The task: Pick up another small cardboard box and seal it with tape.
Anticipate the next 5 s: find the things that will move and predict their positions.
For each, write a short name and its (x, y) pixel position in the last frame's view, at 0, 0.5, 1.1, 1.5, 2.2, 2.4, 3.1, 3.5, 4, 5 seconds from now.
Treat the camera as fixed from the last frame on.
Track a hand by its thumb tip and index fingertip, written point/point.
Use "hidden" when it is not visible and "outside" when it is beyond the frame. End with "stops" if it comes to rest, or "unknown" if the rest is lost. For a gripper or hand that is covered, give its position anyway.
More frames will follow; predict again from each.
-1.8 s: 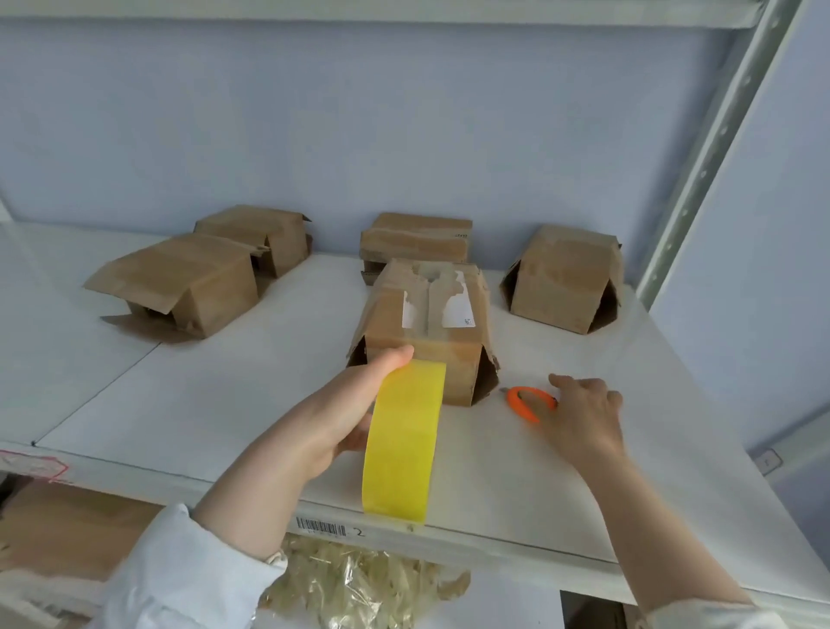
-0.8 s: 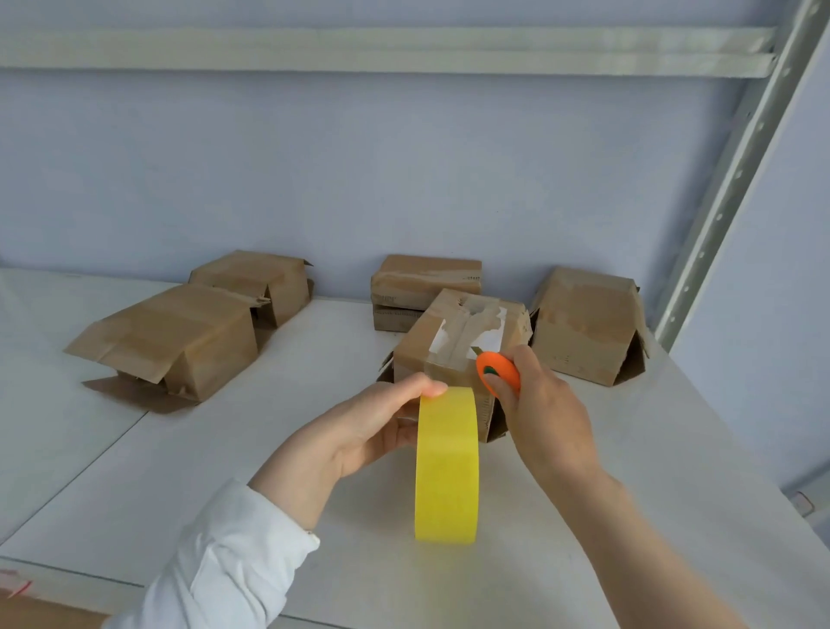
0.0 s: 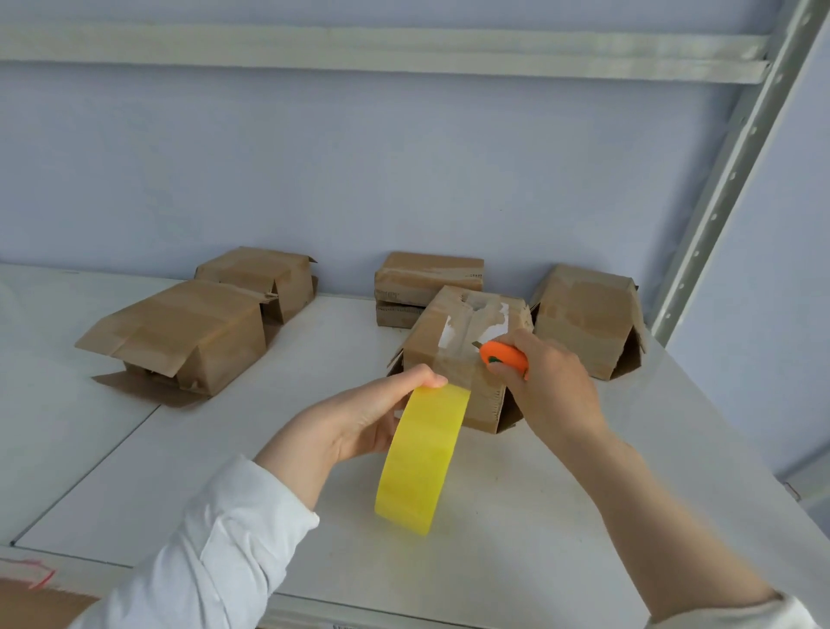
yellow packing tape roll: (421, 457) (414, 457) (414, 456) (414, 457) (394, 488) (395, 487) (361, 447) (264, 386) (274, 374) (332, 349)
orange carrot-shaped box cutter: (504, 359) (465, 369) (461, 372) (499, 386) (447, 383) (442, 381) (411, 347) (356, 326) (344, 335) (379, 358)
small cardboard box with torn white label: (464, 355) (464, 355) (464, 355) (464, 355) (464, 355) (464, 355) (464, 355) (464, 355) (464, 355) (497, 404)
left hand: (447, 383)/(446, 406) (436, 378)/(445, 406) (445, 382)/(450, 407) (437, 384)/(443, 414) (403, 445)/(427, 402) (403, 437)/(424, 395) (371, 378)/(361, 388) (278, 349)/(279, 348) (297, 311)/(289, 307) (453, 354)/(461, 319)
right hand: (492, 353)/(492, 335) (438, 363)/(445, 348) (444, 362)/(436, 341) (485, 376)/(472, 371) (421, 371)/(409, 355) (404, 389)/(401, 357) (379, 346)/(366, 317) (313, 310)/(305, 300) (385, 289)/(390, 264) (539, 359)/(538, 327)

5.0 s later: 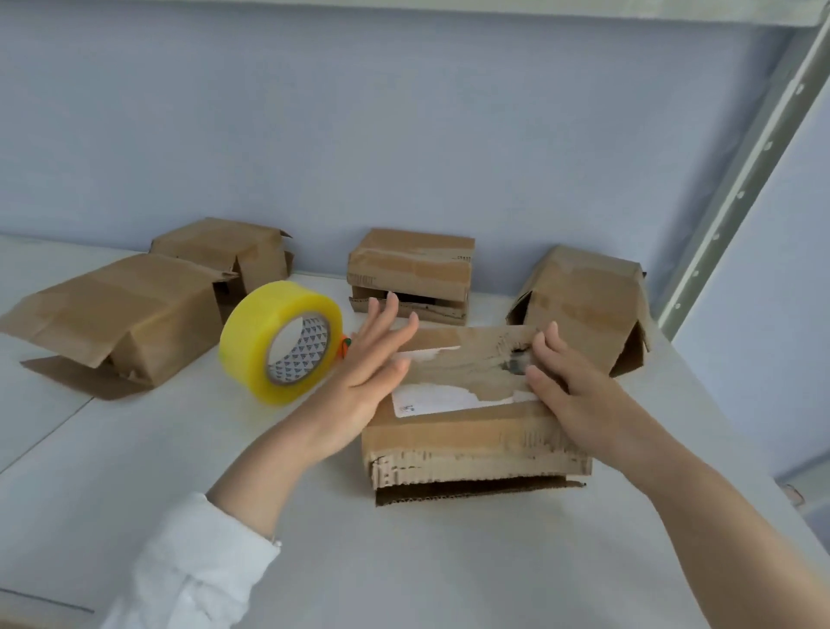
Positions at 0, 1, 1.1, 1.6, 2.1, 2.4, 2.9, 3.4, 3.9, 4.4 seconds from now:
yellow packing tape roll: (281, 342) (281, 342) (281, 342) (281, 342) (281, 342) (281, 342) (281, 342) (281, 342) (281, 342) (140, 379)
orange carrot-shaped box cutter: (345, 348) (345, 348) (345, 348) (345, 348) (345, 348) (345, 348) (345, 348) (345, 348) (345, 348) (294, 320)
small cardboard box with torn white label: (472, 410) (478, 428) (478, 428) (478, 428) (478, 428) (478, 428) (468, 424) (460, 416) (453, 413) (453, 413)
left hand: (416, 355)/(431, 310) (467, 321)/(470, 309) (472, 317)/(473, 318) (436, 317)/(445, 301) (412, 316)/(409, 283) (472, 345)/(463, 310) (430, 336)/(424, 332) (423, 354)/(422, 343) (317, 280)/(319, 254) (138, 348)/(159, 328)
right hand: (521, 362)/(525, 321) (479, 327)/(479, 302) (482, 324)/(482, 298) (491, 342)/(496, 309) (511, 329)/(515, 297) (479, 341)/(481, 304) (485, 404)/(502, 329) (507, 349)/(536, 323) (477, 292)/(501, 257) (255, 301)/(285, 309)

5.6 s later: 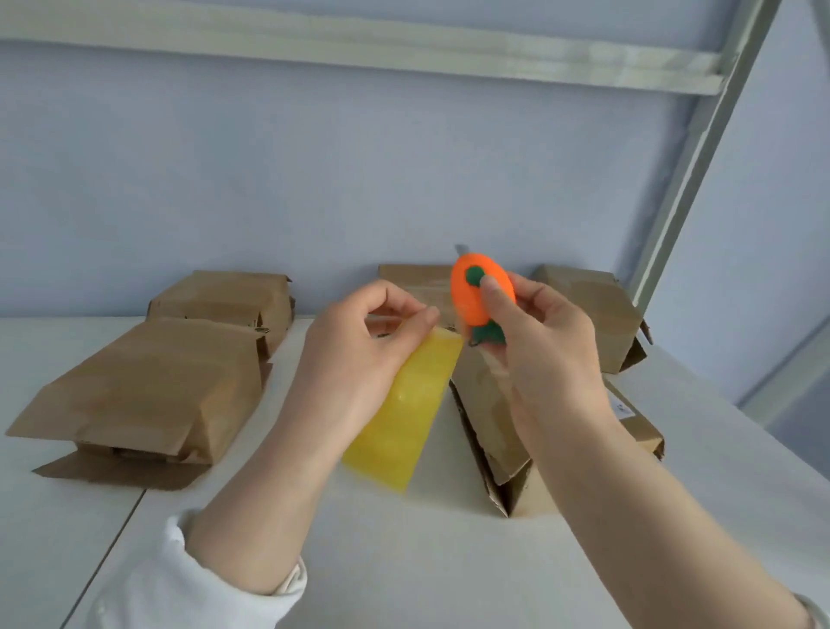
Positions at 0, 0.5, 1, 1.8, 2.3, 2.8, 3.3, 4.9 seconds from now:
yellow packing tape roll: (399, 406) (483, 390) (647, 374) (599, 339) (593, 342) (591, 327) (580, 316) hidden
orange carrot-shaped box cutter: (481, 293) (635, 434) stops
left hand: (437, 305)/(426, 322) (498, 270)/(499, 282) (652, 247)/(647, 266) (565, 263)/(546, 267) (557, 260)/(551, 265) (522, 300)/(523, 308) (514, 325)/(509, 330) (539, 326)/(507, 352)
right hand: (486, 274)/(488, 273) (634, 419)/(645, 421) (676, 522)/(632, 423) (635, 363)/(581, 359) (619, 374)/(571, 365) (603, 297)/(580, 308) (599, 278)/(570, 300) unknown

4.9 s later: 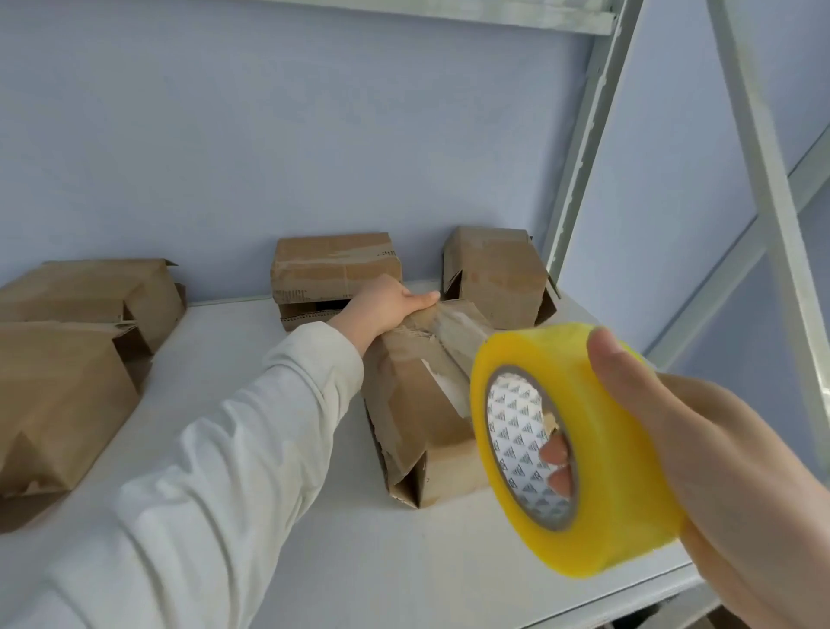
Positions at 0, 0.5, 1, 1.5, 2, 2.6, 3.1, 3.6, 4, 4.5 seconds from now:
yellow packing tape roll: hidden (575, 549) (578, 403) (470, 185) (463, 213) (468, 345) (447, 254) (414, 229) (445, 290) (467, 428)
small cardboard box with torn white label: (444, 399) (444, 399) (440, 380) (423, 295) (404, 293) (412, 285) (413, 322) (407, 316) (403, 316) (411, 324)
left hand: (439, 292)/(407, 323) (486, 326)/(486, 298) (447, 350)/(483, 323) (448, 328)/(413, 198) (427, 278)/(391, 201) (410, 277)/(393, 189) (383, 249)/(368, 199) (427, 365)/(390, 248) (430, 367)/(385, 262) (434, 364)/(380, 280)

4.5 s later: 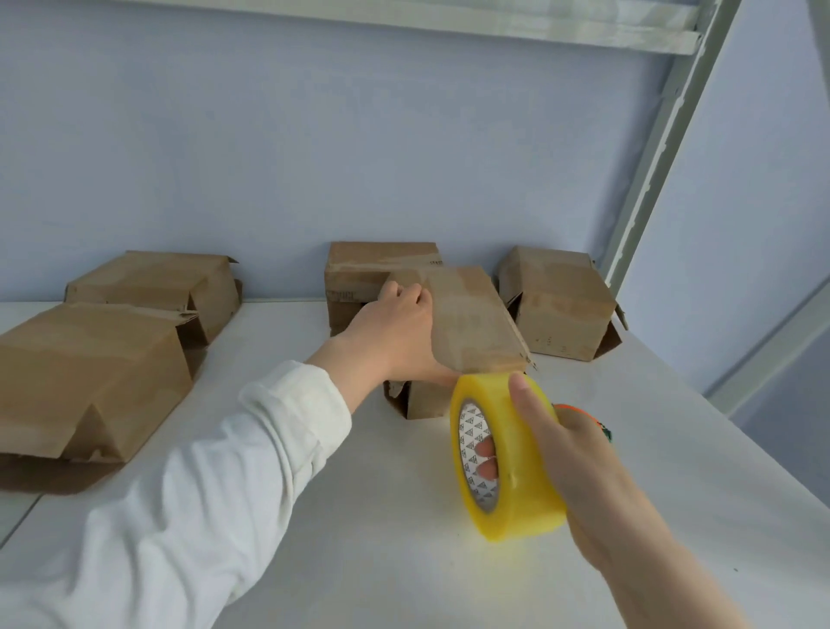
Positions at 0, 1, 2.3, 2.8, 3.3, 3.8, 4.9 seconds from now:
yellow packing tape roll: (508, 455) (503, 430) (520, 430) (514, 450) (505, 466) (508, 484) (486, 482)
orange carrot-shaped box cutter: (581, 420) (581, 420) (581, 420) (581, 420) (581, 420) (581, 420) (556, 357)
small cardboard box with torn white label: (454, 340) (451, 340) (484, 305) (482, 324) (482, 341) (471, 364) (471, 364)
left hand: (476, 383)/(427, 292) (422, 362)/(429, 326) (456, 353)/(452, 230) (439, 368)/(437, 258) (438, 379)/(442, 282) (436, 388)/(407, 328) (472, 393)/(482, 424)
right hand: (511, 375)/(510, 424) (497, 401)/(478, 409) (504, 375)/(482, 408) (505, 455)/(469, 430) (483, 454)/(463, 449) (489, 502)/(471, 460) (510, 344)/(513, 327)

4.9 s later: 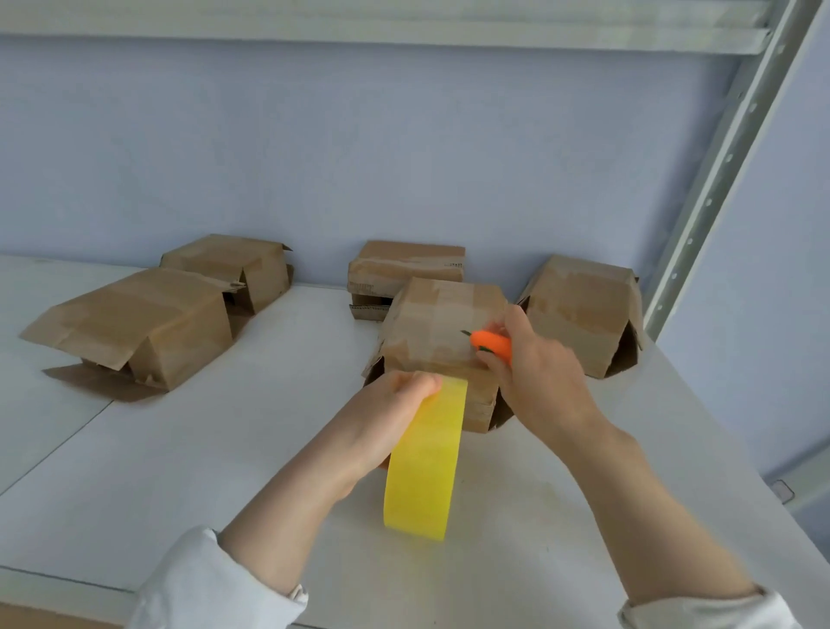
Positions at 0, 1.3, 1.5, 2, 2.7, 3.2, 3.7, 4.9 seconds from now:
yellow packing tape roll: (425, 457) (423, 505) (423, 509) (423, 506) (423, 508) (423, 503) (420, 537) (190, 381)
orange carrot-shaped box cutter: (494, 346) (456, 377) (476, 370) (485, 379) (495, 321) (454, 330) (453, 329) (240, 308)
left hand: (431, 375)/(433, 404) (449, 395)/(450, 417) (447, 397)/(445, 419) (446, 396)/(444, 421) (446, 399)/(447, 430) (445, 394)/(452, 423) (449, 426)/(456, 432) (217, 296)/(211, 293)
right hand: (476, 336)/(487, 321) (434, 387)/(422, 376) (448, 382)/(439, 365) (461, 391)/(450, 376) (472, 319)/(475, 296) (426, 375)/(426, 314) (428, 369)/(426, 316) (275, 273)/(287, 281)

